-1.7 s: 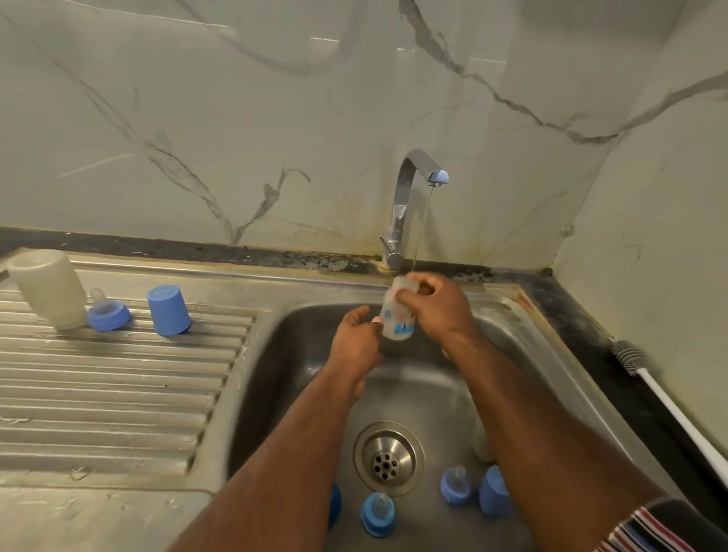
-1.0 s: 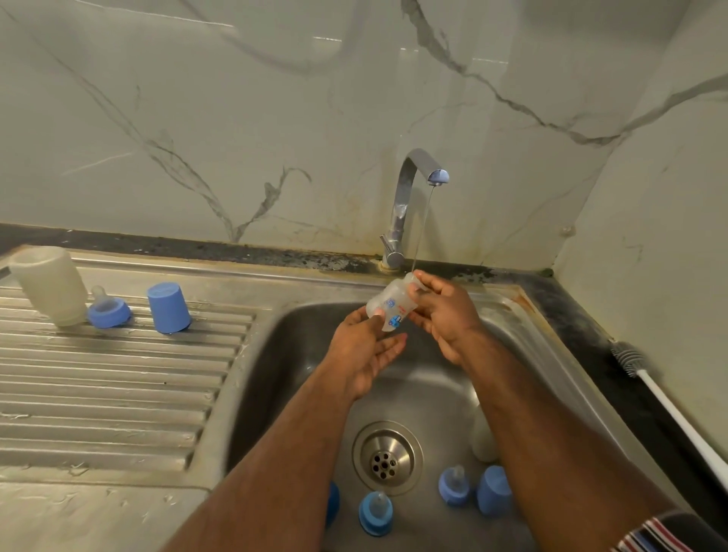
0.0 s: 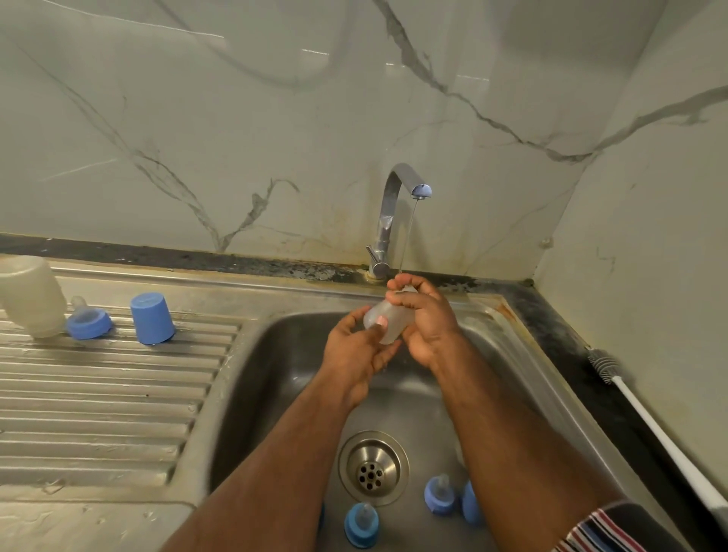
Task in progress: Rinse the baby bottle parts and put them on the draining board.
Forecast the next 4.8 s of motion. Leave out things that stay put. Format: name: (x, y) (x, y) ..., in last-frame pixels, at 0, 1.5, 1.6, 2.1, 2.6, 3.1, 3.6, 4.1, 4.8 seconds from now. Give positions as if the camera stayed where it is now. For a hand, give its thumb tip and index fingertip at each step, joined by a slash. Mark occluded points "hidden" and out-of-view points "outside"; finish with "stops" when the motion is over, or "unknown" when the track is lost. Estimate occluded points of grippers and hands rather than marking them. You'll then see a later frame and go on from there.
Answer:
small clear baby bottle with blue print: (389, 318) (393, 313) (386, 315) (388, 308) (386, 309) (383, 308) (394, 307) (393, 295) (384, 319)
left hand: (386, 321)/(377, 309) (379, 316)/(382, 305) (368, 315)/(374, 304) (374, 315)/(382, 300) (385, 319)/(382, 292) (382, 311)/(361, 297) (376, 314)/(375, 298) (360, 314)/(363, 310) (362, 315)/(367, 313)
right hand: (385, 297)/(394, 281) (410, 295)/(410, 288) (398, 299)/(405, 297) (371, 327)/(389, 290) (380, 297)/(390, 297) (402, 292)/(391, 299) (376, 304)/(394, 286) (372, 299)/(392, 280) (370, 310)/(388, 284)

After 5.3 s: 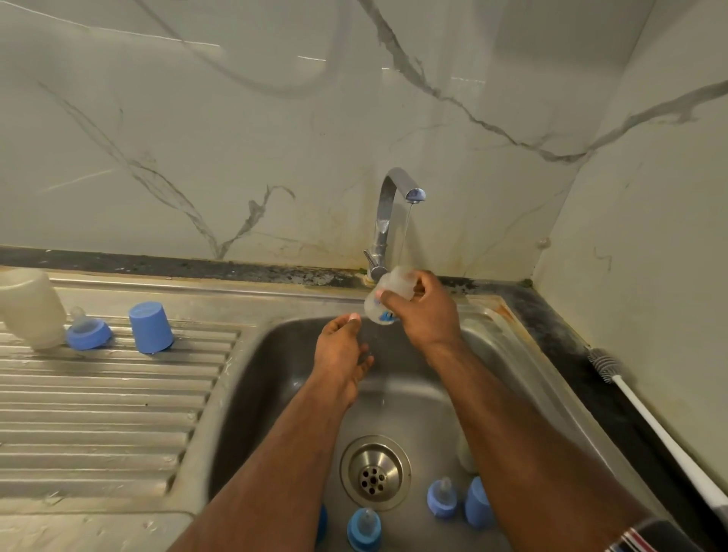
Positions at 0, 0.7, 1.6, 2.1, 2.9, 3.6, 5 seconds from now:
small clear baby bottle with blue print: (388, 296) (385, 299) (375, 311) (386, 307) (383, 312) (377, 314) (381, 307)
left hand: (358, 320)/(362, 318) (357, 317)/(363, 318) (360, 326)/(354, 307) (360, 319)/(362, 314) (354, 319)/(361, 328) stops
right hand: (377, 304)/(397, 280) (373, 298)/(395, 271) (386, 286)/(381, 287) (364, 311)/(391, 286) (366, 313)/(390, 279) (361, 317)/(381, 290) (375, 309)/(391, 288)

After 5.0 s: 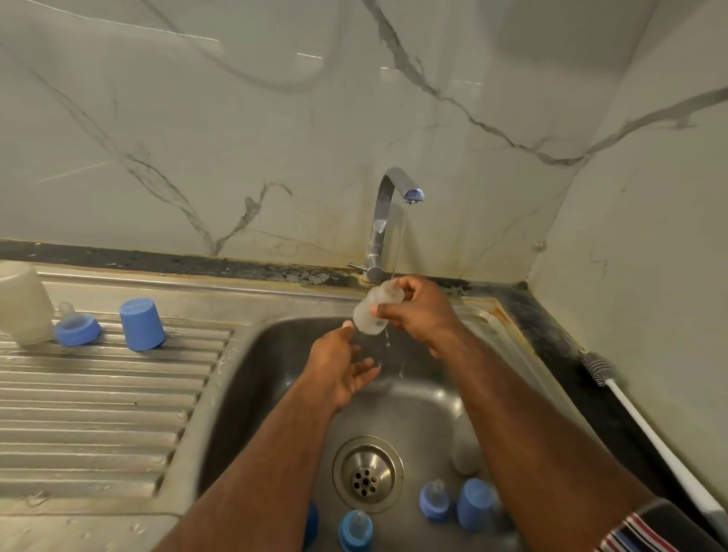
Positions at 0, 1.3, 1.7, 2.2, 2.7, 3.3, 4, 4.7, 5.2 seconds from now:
small clear baby bottle with blue print: (377, 307) (322, 314) (293, 349) (102, 338) (20, 344) outside outside stops
dark blue domed bottle cap: (311, 524) (311, 524) (311, 524) (311, 524) (311, 524) (311, 524) (311, 524) (396, 352) (384, 320)
turquoise bottle ring with teat: (356, 529) (356, 529) (356, 529) (356, 529) (356, 529) (356, 529) (356, 529) (356, 529) (373, 492)
left hand: (352, 327)/(359, 333) (330, 308)/(308, 278) (303, 341)/(276, 314) (112, 327)/(80, 294) (24, 340)/outside outside (276, 385)/(290, 369) (347, 515)/(366, 490) (361, 477)/(370, 465)
right hand: (371, 310)/(387, 289) (375, 316)/(370, 297) (314, 472)/(300, 440) (256, 382)/(255, 393) (204, 370)/(194, 373) (46, 420)/(34, 393) (301, 481)/(296, 449) (398, 361)/(392, 334) (375, 338)/(387, 310)

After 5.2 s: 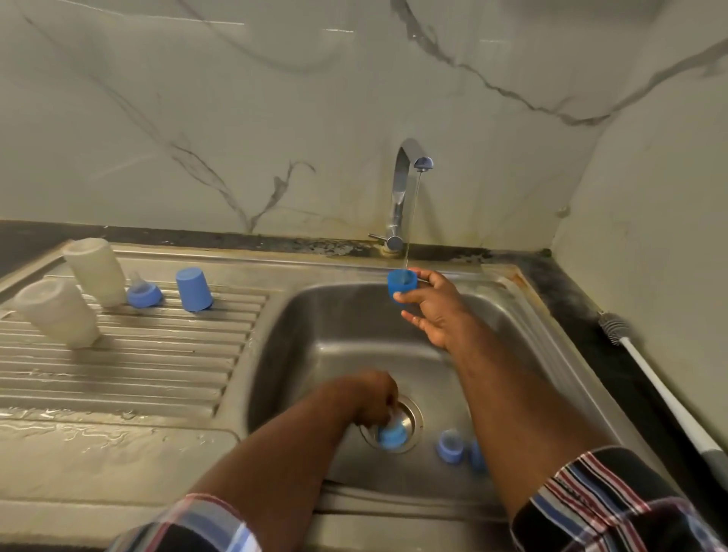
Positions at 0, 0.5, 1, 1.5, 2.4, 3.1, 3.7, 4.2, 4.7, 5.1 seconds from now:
dark blue domed bottle cap: (402, 285) (406, 285) (404, 274) (402, 277) (393, 274) (398, 281) (402, 278) (408, 277) (421, 274) (419, 271)
turquoise bottle ring with teat: (392, 434) (367, 286) (378, 310) (387, 307) (381, 303) (391, 304) (384, 294) (379, 297) (399, 282) (396, 279)
left hand: (382, 420)/(391, 412) (360, 289)/(368, 286) (380, 281)/(388, 285) (387, 273)/(398, 279) (379, 271)/(383, 269) (396, 279)/(389, 264) (391, 271)/(388, 270) (380, 276)/(384, 274) (390, 279)/(396, 261) (394, 276)/(399, 265)
right hand: (393, 300)/(404, 275) (393, 291)/(410, 264) (392, 279)/(409, 254) (385, 273)/(399, 266) (403, 280)/(394, 274) (408, 274)/(406, 264) (396, 275)/(397, 260) (410, 259)/(400, 259) (397, 274)/(400, 270) (395, 262)/(399, 264)

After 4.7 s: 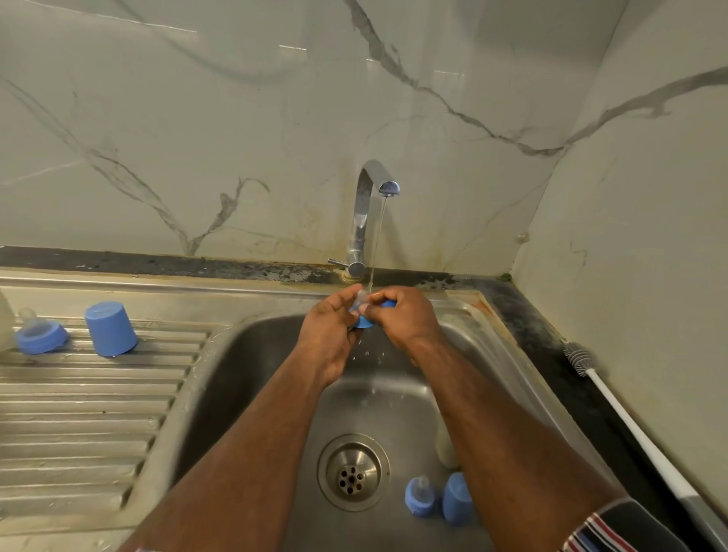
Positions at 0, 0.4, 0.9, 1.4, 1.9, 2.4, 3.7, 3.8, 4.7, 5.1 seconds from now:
dark blue domed bottle cap: (387, 305) (384, 301) (386, 343) (390, 302) (385, 328) hidden (362, 312) (362, 312) (368, 304) (388, 286)
turquoise bottle ring with teat: (362, 313) (359, 310) (359, 303) (367, 288) (358, 298) (362, 305) (333, 308) (332, 309) (350, 335) (370, 334)
left hand: (353, 310)/(358, 290) (356, 307)/(363, 295) (358, 313)/(363, 297) (345, 307)/(348, 294) (347, 311)/(353, 298) (352, 298)/(370, 300) (328, 296)/(335, 286) (328, 295)/(338, 286) (349, 321)/(350, 311) (373, 321)/(374, 313)
right hand: (360, 305)/(363, 301) (358, 291)/(362, 293) (356, 320)/(361, 280) (360, 306)/(367, 293) (368, 301)/(365, 286) (366, 295)/(367, 304) (364, 294)/(355, 303) (371, 289)/(346, 309) (357, 318)/(365, 288) (366, 295)/(383, 276)

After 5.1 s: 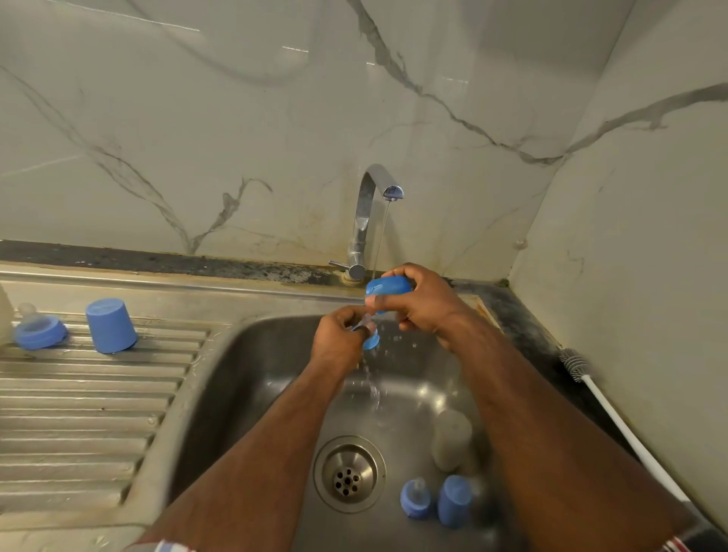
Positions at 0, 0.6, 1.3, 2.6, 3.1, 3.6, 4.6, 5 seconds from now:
dark blue domed bottle cap: (389, 289) (360, 313) (356, 323) (356, 394) (144, 360) (67, 377) (76, 378) (76, 378)
turquoise bottle ring with teat: (370, 336) (343, 334) hidden (288, 377) (47, 385) (5, 393) (12, 394) (12, 394)
left hand: (373, 323)/(374, 316) (341, 311)/(347, 303) (364, 339)/(355, 300) (292, 371)/(294, 353) (53, 376)/(44, 355) (0, 377)/outside (388, 480)/(386, 428) (433, 519)/(467, 492)
right hand: (367, 298)/(383, 279) (359, 312)/(367, 290) (374, 296)/(369, 285) (337, 402)/(338, 386) (118, 383)/(151, 334) (50, 391)/(84, 342) (436, 451)/(444, 410) (453, 451)/(433, 398)

